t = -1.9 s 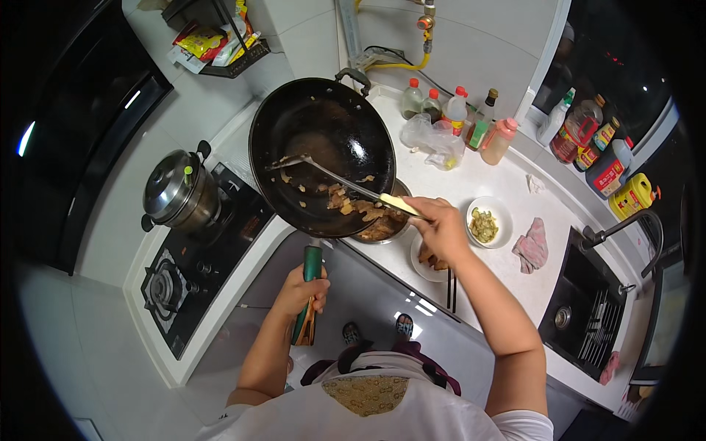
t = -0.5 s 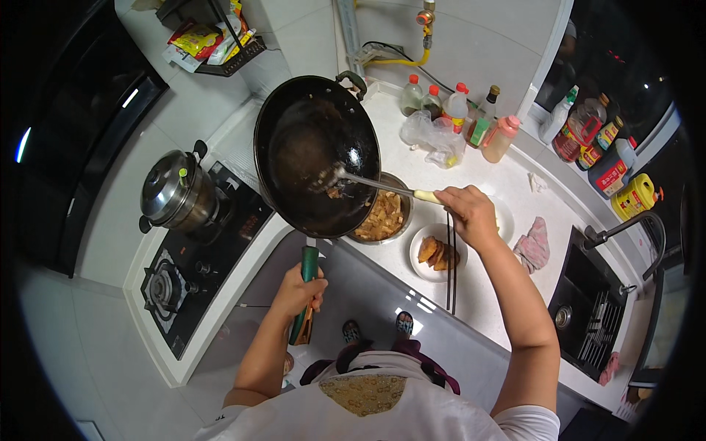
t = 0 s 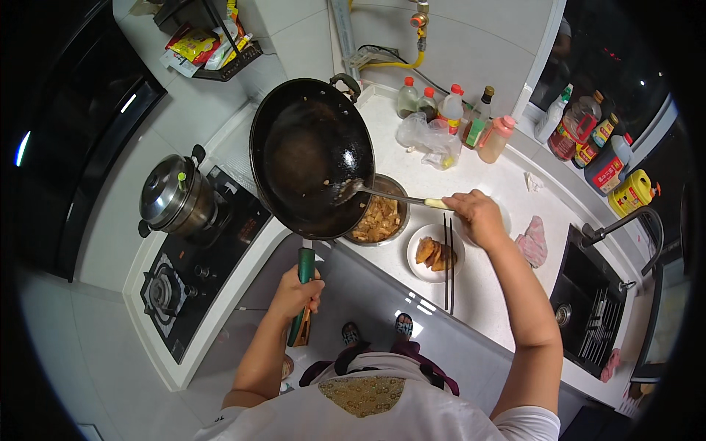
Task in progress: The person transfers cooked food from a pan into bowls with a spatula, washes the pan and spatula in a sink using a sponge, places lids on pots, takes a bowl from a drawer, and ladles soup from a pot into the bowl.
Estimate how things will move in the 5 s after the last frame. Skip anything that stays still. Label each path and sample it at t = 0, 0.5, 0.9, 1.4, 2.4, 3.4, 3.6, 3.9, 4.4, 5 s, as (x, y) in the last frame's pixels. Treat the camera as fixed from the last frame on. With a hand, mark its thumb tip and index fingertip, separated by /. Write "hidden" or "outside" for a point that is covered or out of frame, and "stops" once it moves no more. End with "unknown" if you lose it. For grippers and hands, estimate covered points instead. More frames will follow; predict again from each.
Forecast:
black wok with green handle: (312, 159) (313, 160) (306, 164) (277, 172) (272, 182) (272, 188) (271, 191) (270, 192) (262, 200) (260, 203)
metal spatula with cream handle: (395, 197) (379, 184) (416, 197) (440, 190) (411, 236) (408, 242) (398, 247) (408, 232) (396, 251) (416, 225)
left hand: (323, 284)/(316, 279) (320, 287)/(313, 281) (317, 288)/(310, 282) (298, 295)/(292, 289) (290, 301)/(285, 296) (290, 306)/(285, 301) (288, 310)/(284, 304) (285, 312)/(282, 305) (282, 315)/(280, 310) (280, 316)/(280, 310)
right hand: (464, 214)/(447, 200) (452, 206)/(435, 191) (479, 209)/(464, 197) (486, 276)/(494, 256) (436, 300)/(441, 281) (445, 305)/(440, 288) (446, 309)/(437, 294) (433, 304)/(437, 287) (424, 275)/(420, 279) (461, 268)/(453, 268)

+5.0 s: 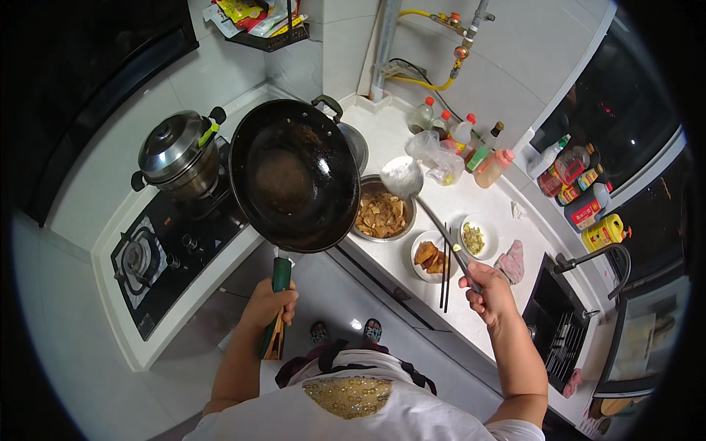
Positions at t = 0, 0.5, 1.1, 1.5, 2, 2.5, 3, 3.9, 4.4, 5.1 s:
black wok with green handle: (295, 175) (293, 178) (301, 176) (300, 178) (306, 179) (319, 175) (419, 209) (560, 335) (557, 321) (541, 320)
metal spatula with cream handle: (437, 224) (414, 252) (419, 241) (430, 243) (448, 237) (443, 206) (459, 282) (561, 378) (565, 355) (559, 350)
left hand: (295, 294)/(293, 289) (294, 295)/(291, 289) (299, 298)/(295, 290) (297, 297)/(293, 291) (301, 299)/(299, 293) (304, 297)/(303, 291) (339, 329)/(344, 323) (537, 379)/(534, 378) (543, 372)/(540, 371) (525, 377)/(509, 380)
right hand: (472, 265)/(463, 265) (438, 305)/(442, 289) (448, 303)/(455, 289) (448, 272)/(437, 274) (464, 260)/(456, 266) (460, 280)/(469, 260) (453, 361)/(470, 347) (543, 406)/(545, 398) (556, 381)/(553, 376) (557, 367)/(550, 364)

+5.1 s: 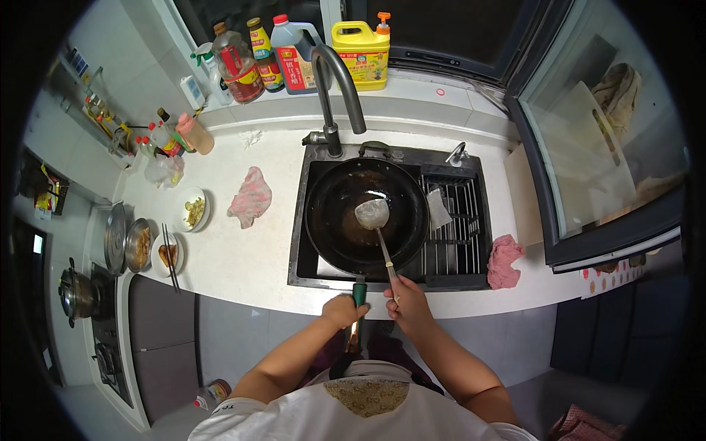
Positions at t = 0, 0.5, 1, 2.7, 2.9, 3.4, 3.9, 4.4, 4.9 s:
metal spatula with cream handle: (385, 250) (366, 222) (369, 196) (365, 187) (352, 224) (357, 248) (363, 245) (356, 254) (357, 255)
left hand: (370, 307)/(351, 317) (311, 165)/(311, 144) (308, 165)/(303, 142) (367, 173)/(369, 176) (346, 229)/(352, 231) (353, 275)/(361, 272) (356, 269)/(362, 267) (344, 286)/(346, 283) (347, 284)/(350, 283)
right hand: (395, 278)/(389, 276) (372, 231)/(371, 237) (384, 183)/(383, 197) (390, 247)/(393, 232) (391, 249)/(391, 237) (364, 254)/(363, 246) (379, 248)/(378, 241) (443, 209)/(445, 201) (448, 205)/(446, 204)

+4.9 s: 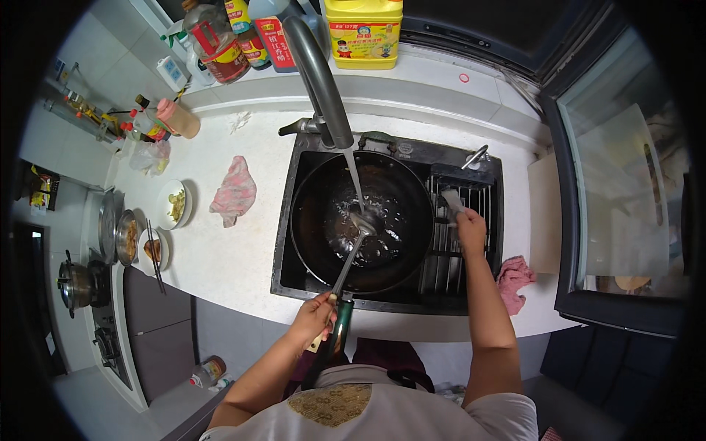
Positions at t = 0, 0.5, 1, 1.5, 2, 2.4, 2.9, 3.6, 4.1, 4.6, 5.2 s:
metal spatula with cream handle: (345, 268) (343, 263) (347, 252) (350, 251) (336, 273) (317, 273) (304, 272) (323, 281) (324, 274) (341, 272) (351, 265)
gray dish sponge cloth: (453, 203) (405, 143) (390, 7) (391, 13) (393, 207) (268, 139) (307, 174) (343, 228) (343, 225) (387, 209) (360, 228)
left hand: (331, 301)/(337, 297) (329, 299)/(334, 291) (335, 286)/(340, 285) (337, 283)/(343, 283) (325, 301)/(334, 303) (310, 298)/(317, 299) (295, 298)/(303, 302) (310, 307)/(315, 310) (313, 302)/(321, 299) (333, 314)/(329, 292) (332, 302)/(330, 273)
right hand: (457, 214)/(455, 211) (420, 119)/(400, 125) outside outside (394, 174)/(388, 183) (257, 123)/(269, 133) (306, 148)/(308, 161) (344, 241)/(342, 221) (344, 238)/(353, 218) (381, 211)/(387, 206) (356, 223)/(363, 219)

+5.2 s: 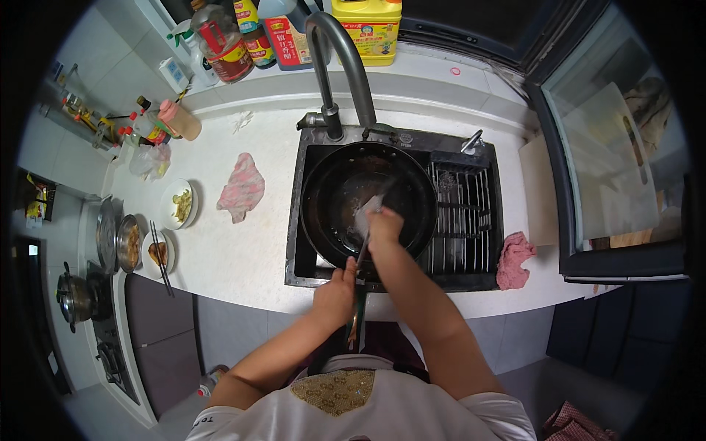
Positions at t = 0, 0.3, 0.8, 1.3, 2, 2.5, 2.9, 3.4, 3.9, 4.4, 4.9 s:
metal spatula with cream handle: (363, 249) (364, 212) (363, 237) (368, 220) (348, 240) (351, 255) (357, 261) (357, 256) (354, 259) (352, 230) (354, 241)
gray dish sponge cloth: (367, 215) (352, 229) (374, 213) (348, 239) (388, 235) (397, 206) (382, 188) (411, 204) (371, 194) (333, 251) (372, 214)
left hand: (348, 287)/(343, 260) (353, 277)/(344, 260) (349, 289)/(339, 270) (347, 272)/(338, 262) (347, 275)/(346, 283) (337, 294)/(334, 299) (340, 295)/(334, 292) (338, 303)/(333, 293) (338, 304)/(332, 292) (337, 279)/(330, 270) (322, 280)/(330, 261)
right hand: (363, 211)/(368, 207) (359, 220)/(364, 219) (383, 205)/(380, 207) (355, 237)/(354, 238) (387, 222)/(387, 226) (401, 193)/(391, 195) (383, 196)/(383, 190) (406, 205)/(412, 196) (377, 208)/(376, 190) (337, 258)/(336, 249) (371, 215)/(378, 207)

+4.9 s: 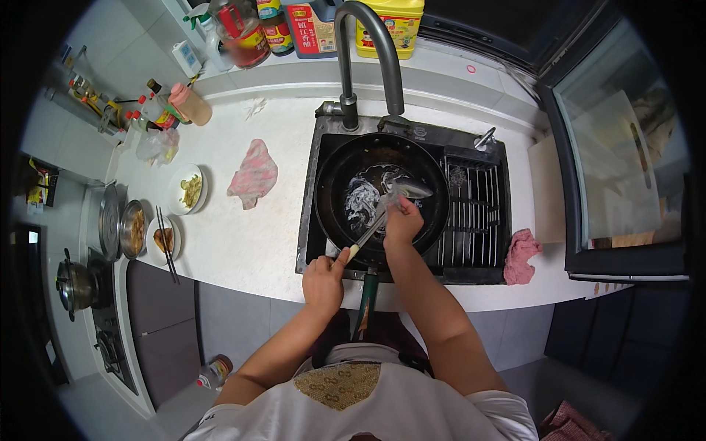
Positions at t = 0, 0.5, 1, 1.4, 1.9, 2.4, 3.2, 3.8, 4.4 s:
metal spatula with cream handle: (370, 230) (369, 217) (292, 206) (285, 204) stops
gray dish sponge cloth: (387, 205) (361, 220) (408, 201) (354, 248) (383, 154) (388, 236) (408, 218) (329, 186) (339, 158)
left hand: (336, 269)/(346, 249) (332, 262)/(335, 248) (297, 260)/(289, 247) (283, 248)/(279, 241) (296, 252)/(279, 237) (376, 317)/(357, 314) stops
right hand: (386, 206)/(393, 198) (368, 215)/(380, 212) (411, 206)/(414, 201) (361, 255)/(355, 249) (367, 186)/(375, 158) (380, 259)/(384, 241) (398, 247)/(403, 225) (321, 204)/(327, 183) (338, 161)/(352, 160)

